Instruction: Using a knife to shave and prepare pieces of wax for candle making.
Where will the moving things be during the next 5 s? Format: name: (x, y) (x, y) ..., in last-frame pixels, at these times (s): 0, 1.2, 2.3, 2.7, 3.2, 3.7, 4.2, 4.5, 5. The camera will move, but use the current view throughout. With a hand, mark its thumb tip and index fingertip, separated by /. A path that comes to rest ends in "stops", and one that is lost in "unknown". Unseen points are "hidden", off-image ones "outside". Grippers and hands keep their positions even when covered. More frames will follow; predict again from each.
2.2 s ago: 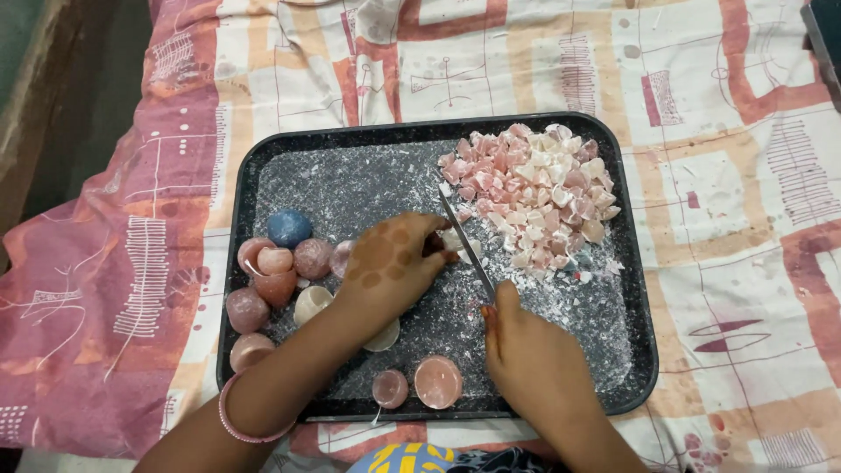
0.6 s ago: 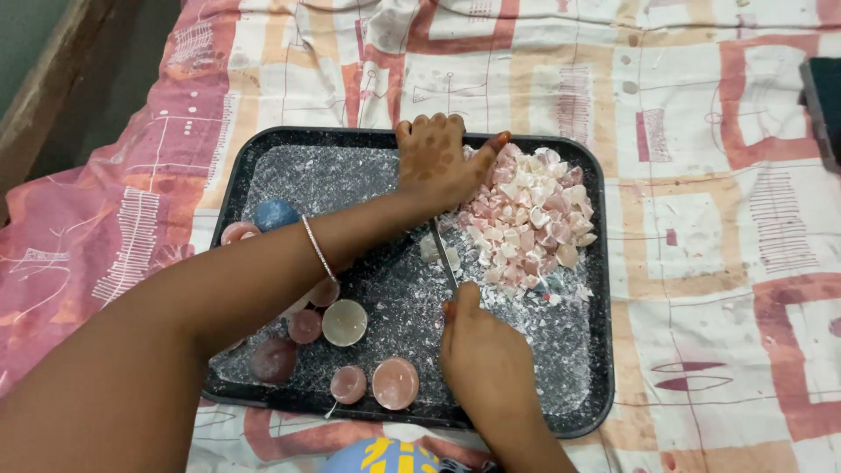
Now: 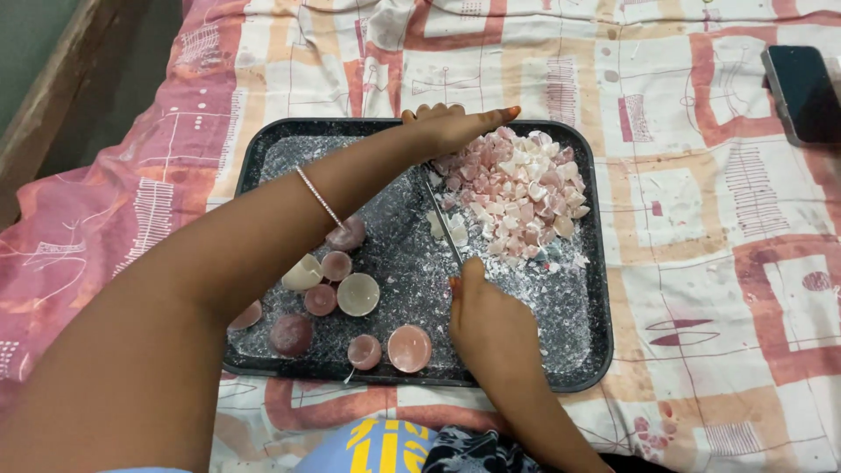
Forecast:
knife with cream handle: (447, 234) (442, 233) (443, 245) (465, 208) (506, 200) (522, 175) (497, 184) (495, 179) (489, 191)
small white wax piece: (447, 229) (447, 229) (447, 229) (452, 206) (486, 186) (486, 202) (484, 206) (488, 200) (491, 216)
left hand: (514, 119)/(464, 145) (498, 122)/(458, 135) (474, 132)/(453, 126) (461, 220)/(437, 202) (475, 197)/(484, 173) (470, 204)/(488, 188) (465, 192)/(484, 188) (472, 193)/(487, 192) (484, 210)/(488, 231)
right hand: (453, 284)/(471, 283) (452, 280)/(468, 280) (460, 282)/(463, 275) (470, 250)/(486, 251) (509, 224)/(492, 238) (522, 215)/(508, 231) (476, 216)/(494, 227) (473, 219)/(527, 226) (470, 234)/(526, 231)

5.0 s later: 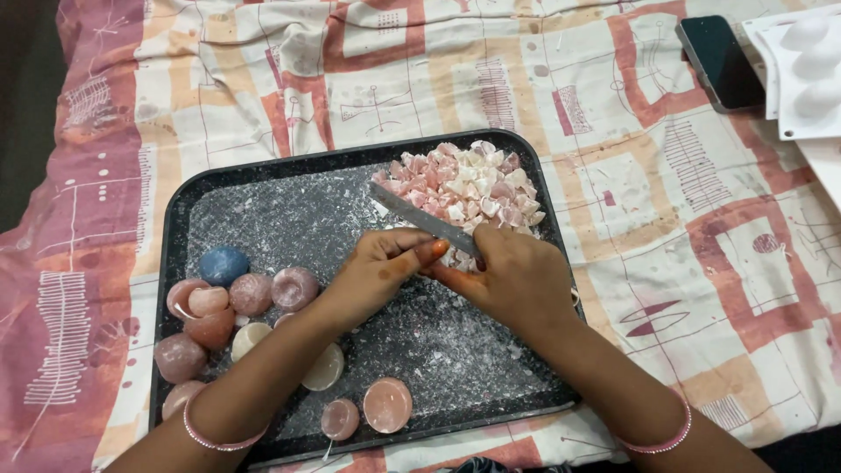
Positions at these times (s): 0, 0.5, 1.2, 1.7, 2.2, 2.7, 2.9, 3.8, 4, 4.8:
small white wax piece: (447, 251) (446, 253) (450, 257) (456, 260) (459, 257) (451, 264) stops
left hand: (438, 249)/(446, 268) (443, 267)/(448, 259) (441, 274)/(447, 250) (442, 277)/(452, 262) (450, 269)/(459, 267) (448, 281)/(451, 268) (451, 284)/(448, 273) (454, 277)/(440, 274) (456, 279)/(442, 267) (454, 277)/(441, 263)
right hand: (429, 275)/(483, 262) (436, 271)/(487, 261) (440, 271)/(488, 258) stops

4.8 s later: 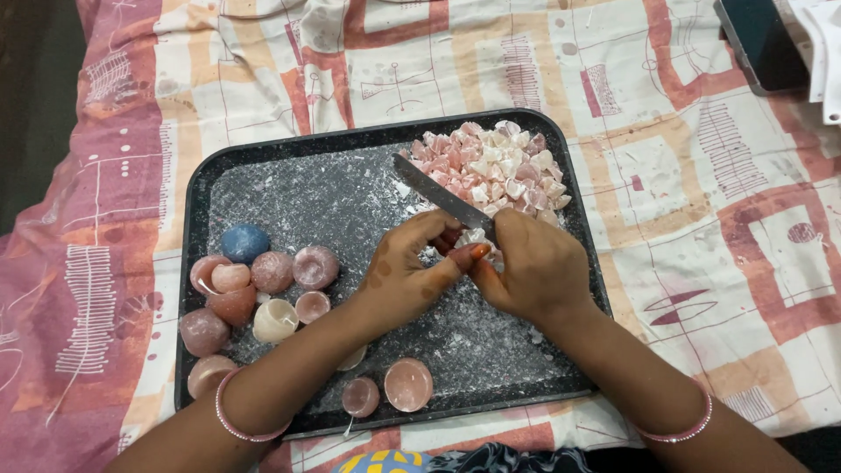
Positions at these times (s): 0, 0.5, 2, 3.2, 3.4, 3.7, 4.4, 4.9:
knife with cream handle: (460, 209) (459, 198) (460, 198) (491, 186) (502, 164) (499, 163) (508, 170) (495, 178)
small white wax piece: (472, 239) (471, 229) (469, 225) (456, 213) (459, 211) (456, 214) (479, 216) (472, 204)
left hand: (479, 255)/(464, 240) (473, 246)/(464, 235) (456, 225)/(462, 219) (462, 235)/(468, 198) (466, 234)/(466, 194) (461, 234)/(451, 199) (482, 246)/(461, 185) (474, 218)/(467, 218)
right hand: (470, 249)/(505, 240) (469, 245)/(497, 238) (459, 241)/(502, 233) (476, 237)/(517, 228) (514, 192)/(531, 218) (515, 190)/(527, 223) (492, 224)/(492, 206) (486, 235)/(481, 198)

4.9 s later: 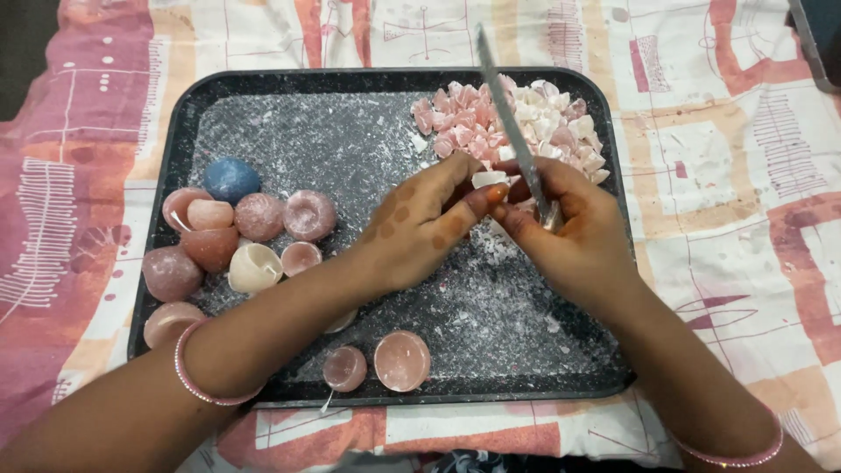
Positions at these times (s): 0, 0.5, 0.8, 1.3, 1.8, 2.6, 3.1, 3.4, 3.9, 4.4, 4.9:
knife with cream handle: (520, 151) (487, 178) (524, 151) (499, 180) (505, 174) (479, 186) (469, 175) (470, 174) (508, 149) (499, 169) outside
small white wax piece: (489, 179) (486, 201) (484, 170) (480, 196) (484, 197) (484, 218) (486, 205) (485, 202) (465, 184) (446, 171) (442, 187)
left hand: (491, 193)/(480, 195) (484, 203)/(495, 187) (481, 186)/(482, 171) (460, 167)/(463, 190) (477, 167)/(488, 194) (478, 198)/(480, 219) (473, 185)/(487, 205) (474, 173)/(489, 188) (455, 156)/(468, 180) (431, 155)/(445, 168) (427, 168)/(430, 194)
right hand: (502, 214)/(502, 172) (496, 229)/(507, 202) (496, 205)/(537, 173) (477, 221)/(546, 220) (472, 228)/(548, 217) (469, 239)/(528, 227) (481, 222)/(523, 216) (476, 218)/(521, 225) (500, 176)/(539, 212) (514, 186)/(543, 213) outside

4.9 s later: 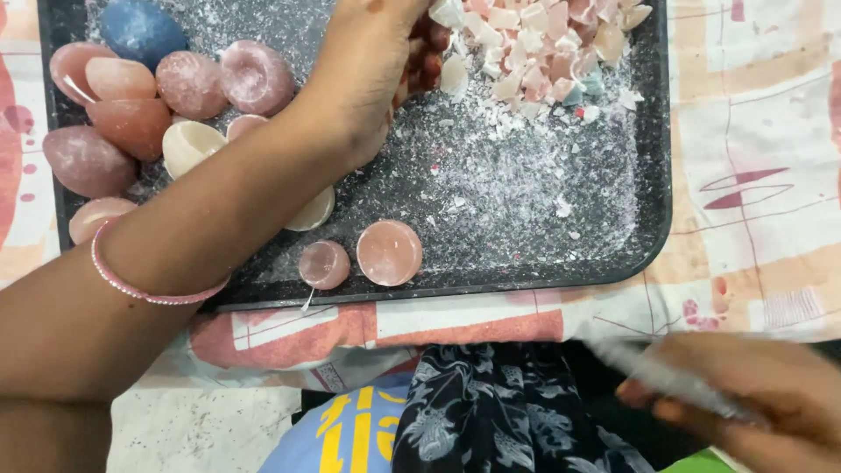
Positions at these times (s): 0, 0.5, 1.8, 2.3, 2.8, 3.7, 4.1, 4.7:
knife with cream handle: (677, 381) (505, 369) outside outside outside outside outside outside
small white wax piece: (447, 12) hidden outside outside outside outside (558, 0) (570, 10)
left hand: outside/(429, 25) outside/(448, 21) outside outside outside outside (544, 17)/(557, 4) (560, 33)/(576, 28)
right hand: (670, 381)/(646, 364) (538, 398)/(502, 345) outside (573, 13)/outside (554, 36)/outside (549, 28)/outside (546, 38)/(638, 10) (551, 52)/(630, 24)

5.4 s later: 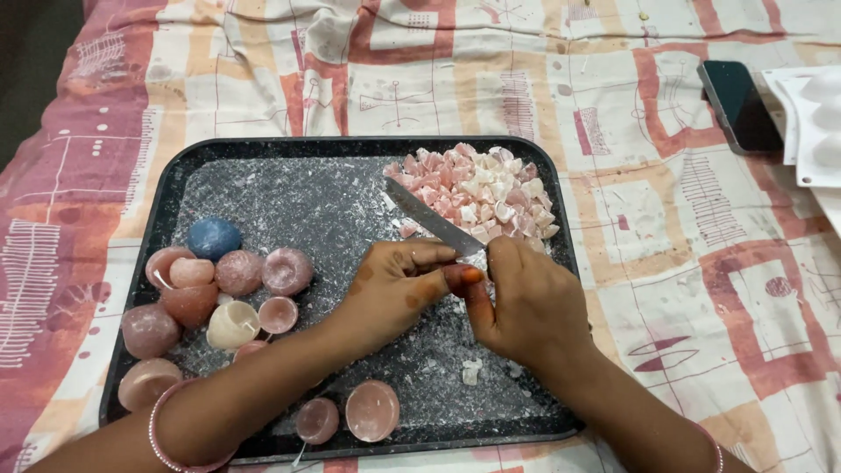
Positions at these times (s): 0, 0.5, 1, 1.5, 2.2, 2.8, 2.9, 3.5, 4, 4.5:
knife with cream handle: (452, 235) (449, 240) (451, 245) (471, 227) (458, 236) (457, 240) (457, 241) (454, 248) (436, 261) (431, 258)
small white wax piece: (473, 261) (468, 265) (464, 263) (453, 253) (446, 249) (449, 258) (450, 259) (452, 268) hidden hidden
left hand: (466, 274)/(474, 274) (461, 281)/(473, 272) (458, 278)/(465, 276) (441, 274)/(456, 245) (435, 262)/(445, 236) (450, 272)/(455, 245) (449, 273)/(453, 244) (451, 283)/(457, 258) (459, 296)/(456, 288) (456, 291)/(443, 281)
right hand: (470, 274)/(496, 263) (469, 279)/(495, 272) (463, 277)/(502, 272) (463, 273)/(499, 247) (452, 279)/(492, 257) (455, 277)/(498, 262) (453, 276)/(503, 263) (443, 277)/(508, 267) (442, 297)/(488, 282) (442, 298)/(479, 284)

